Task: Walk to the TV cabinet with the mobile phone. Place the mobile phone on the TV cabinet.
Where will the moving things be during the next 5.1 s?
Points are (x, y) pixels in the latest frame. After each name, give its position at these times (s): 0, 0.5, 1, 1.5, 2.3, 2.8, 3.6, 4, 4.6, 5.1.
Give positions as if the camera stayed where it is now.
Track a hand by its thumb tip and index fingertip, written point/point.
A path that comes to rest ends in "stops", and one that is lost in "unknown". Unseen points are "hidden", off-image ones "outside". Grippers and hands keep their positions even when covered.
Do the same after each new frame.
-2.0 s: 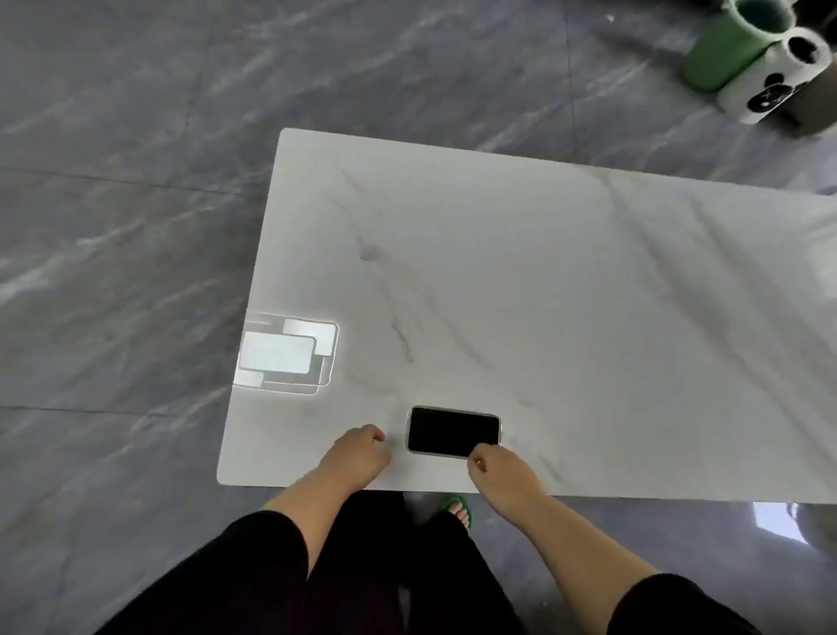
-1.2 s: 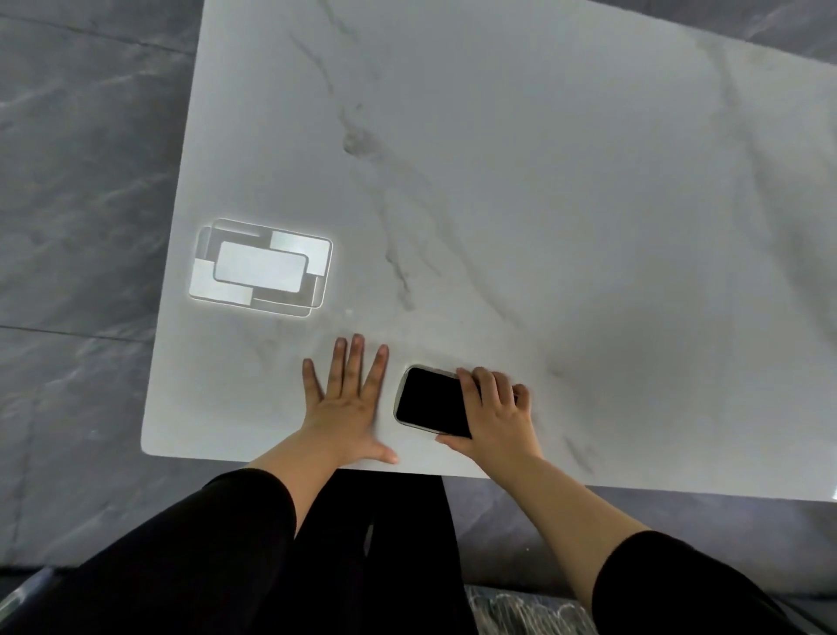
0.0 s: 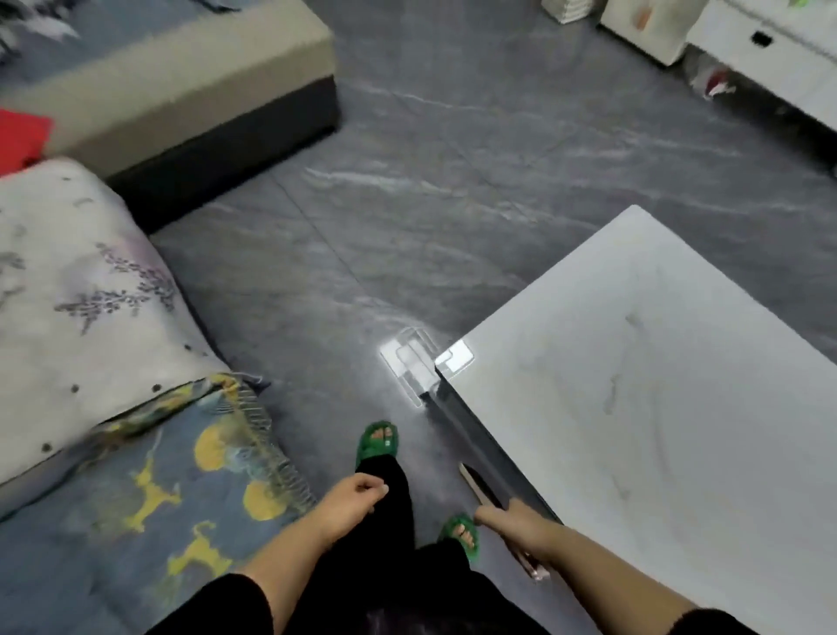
black smartphone: (501, 520) (368, 339) (439, 260) (503, 113) (660, 115) (821, 63) outside outside outside outside
left hand: (386, 493)/(388, 497) (222, 383)/(230, 391) (318, 203)/(325, 210) (396, 101)/(398, 110) (615, 49)/(612, 58) (717, 38)/(708, 49) outside outside outside outside
right hand: (474, 514)/(491, 525) (353, 344)/(368, 364) (429, 268)/(434, 288) (491, 128)/(492, 152) (646, 131)/(630, 155) (797, 79)/(769, 115) outside outside outside outside

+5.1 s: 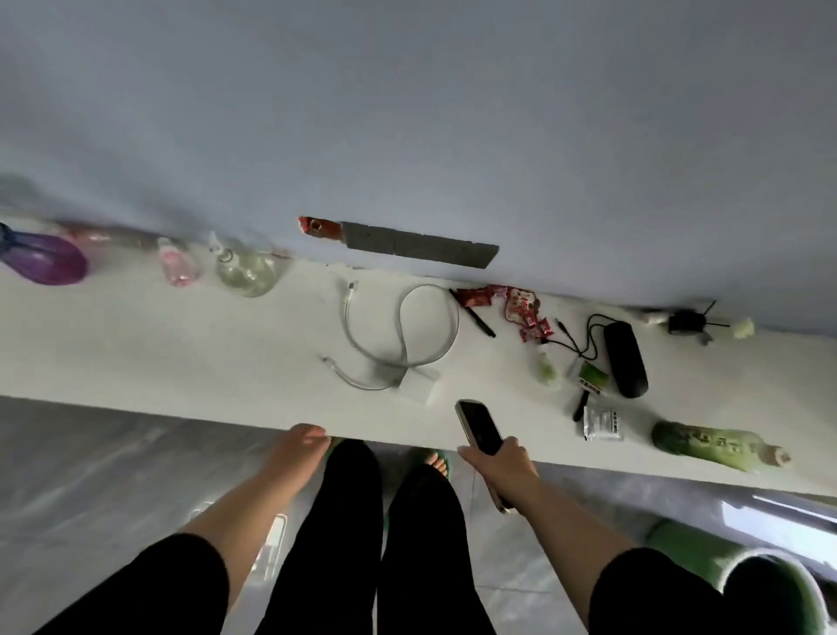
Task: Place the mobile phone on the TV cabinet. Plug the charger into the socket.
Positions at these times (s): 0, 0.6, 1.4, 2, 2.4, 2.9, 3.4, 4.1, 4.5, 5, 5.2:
black smartphone: (488, 452) (471, 378) stops
white charger plug: (417, 385) (417, 385) (417, 385) (428, 361) (460, 352) (454, 287) (461, 275) stops
left hand: (333, 442)/(332, 446) (388, 397)/(366, 329) (394, 403)/(371, 336) (405, 387)/(376, 324) (419, 379)/(388, 318) (426, 354)/(377, 312) (428, 352)/(378, 311) (427, 353)/(379, 311) (427, 354)/(379, 311) (424, 355)/(384, 315) (378, 365)/(365, 319)
right hand: (460, 447)/(495, 451) (448, 383)/(486, 383) (440, 377)/(486, 368) (411, 367)/(432, 358) (449, 361)/(471, 354) (454, 279)/(444, 295) (461, 267)/(451, 279) (462, 268)/(455, 275) (460, 265)/(456, 272) (471, 285)/(449, 301) (406, 337)/(395, 344)

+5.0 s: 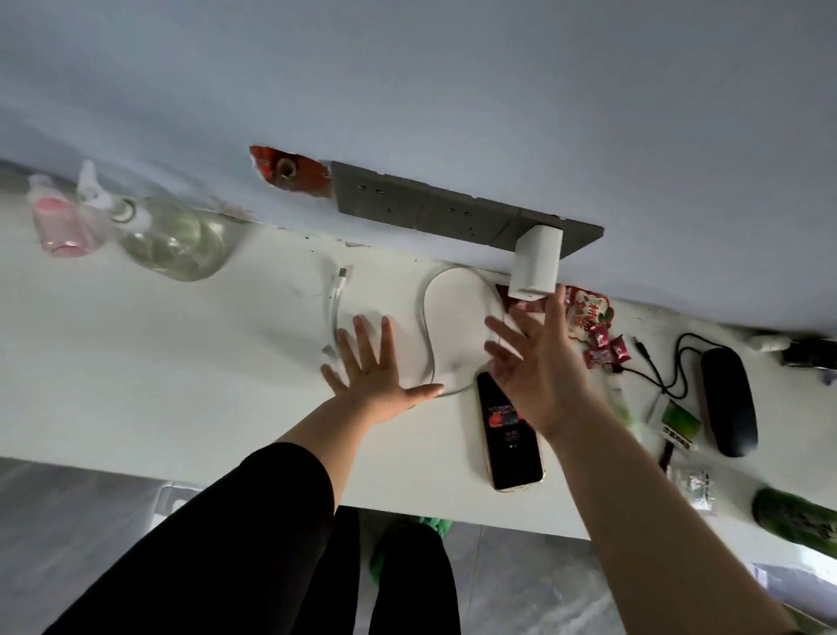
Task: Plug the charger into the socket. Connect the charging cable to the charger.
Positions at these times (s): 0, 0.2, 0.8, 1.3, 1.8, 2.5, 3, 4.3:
white charging cable: (428, 330) (428, 330) (422, 346) (416, 317) (426, 347) (411, 344) (440, 376) (470, 382)
left hand: (449, 389)/(389, 319) (377, 397)/(360, 324) (338, 419)/(278, 332) (358, 402)/(299, 327) (336, 411)/(277, 327) (334, 420)/(274, 329) (400, 373)/(334, 313) (431, 358)/(354, 306)
right hand: (546, 290)/(498, 310) (425, 362)/(406, 371) (350, 389)/(348, 382) (413, 372)/(394, 374) (356, 389)/(359, 390) (320, 325)/(324, 325) (463, 355)/(441, 353) (513, 317)/(507, 322)

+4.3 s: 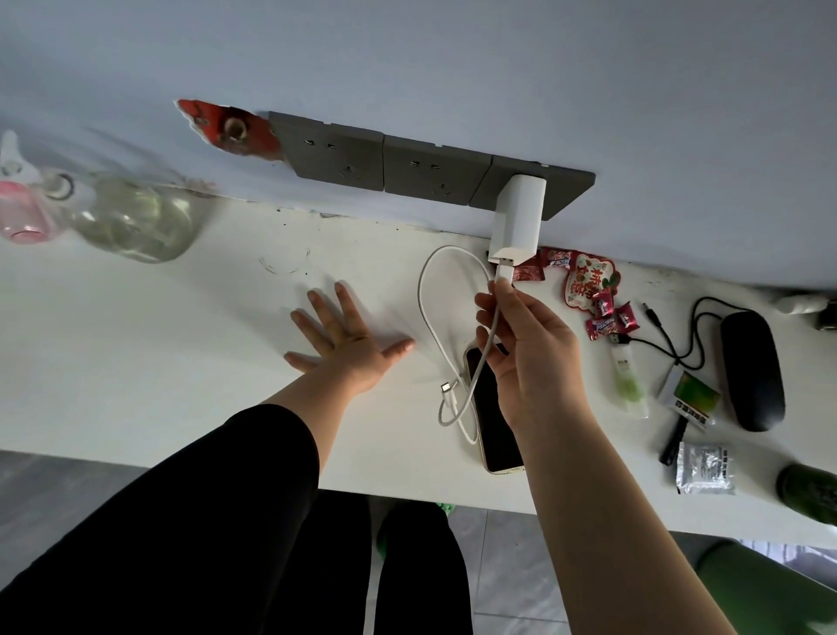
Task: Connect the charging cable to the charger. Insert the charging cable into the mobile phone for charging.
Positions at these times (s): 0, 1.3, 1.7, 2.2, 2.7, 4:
black smartphone: (493, 412) (493, 412) (493, 412) (493, 412) (529, 426) outside
white charging cable: (451, 360) (455, 369) (495, 394) (560, 319) (583, 329) hidden
left hand: (417, 336)/(332, 282) (416, 340)/(333, 284) (381, 362)/(352, 317) (500, 447)/(567, 422) (522, 463)/(574, 424) outside
right hand: (494, 285)/(486, 292) (461, 442)/(457, 438) (563, 475)/(544, 484) (671, 475)/(656, 479) (690, 470)/(667, 464) unknown

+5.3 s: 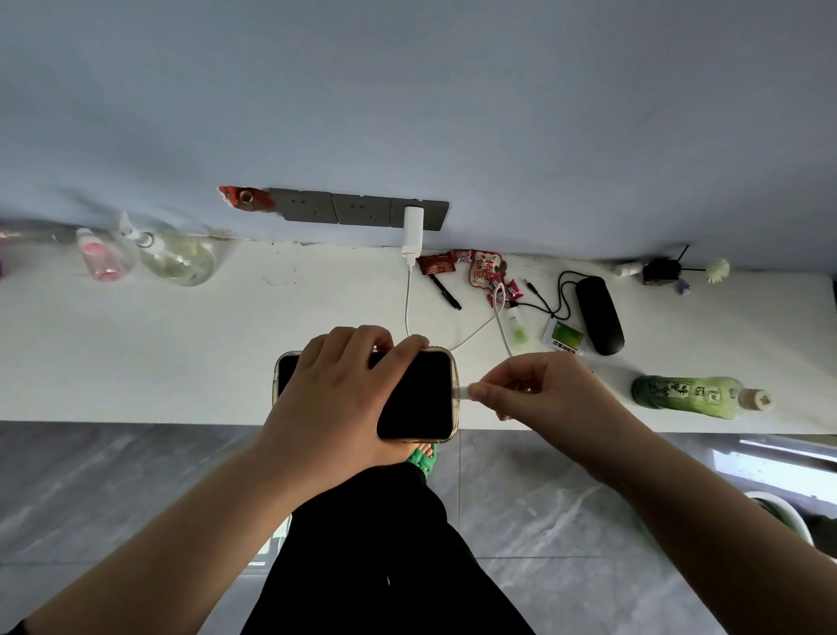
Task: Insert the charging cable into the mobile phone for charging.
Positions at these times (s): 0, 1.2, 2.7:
black smartphone: (370, 394) (214, 362) (247, 327)
white charging cable: (473, 333) (354, 301) (396, 310)
left hand: (413, 435)/(410, 346) (157, 404)/(167, 327) (205, 337)/(202, 296)
right hand: (468, 385)/(470, 398) (246, 391)/(272, 322) (309, 325)/(322, 321)

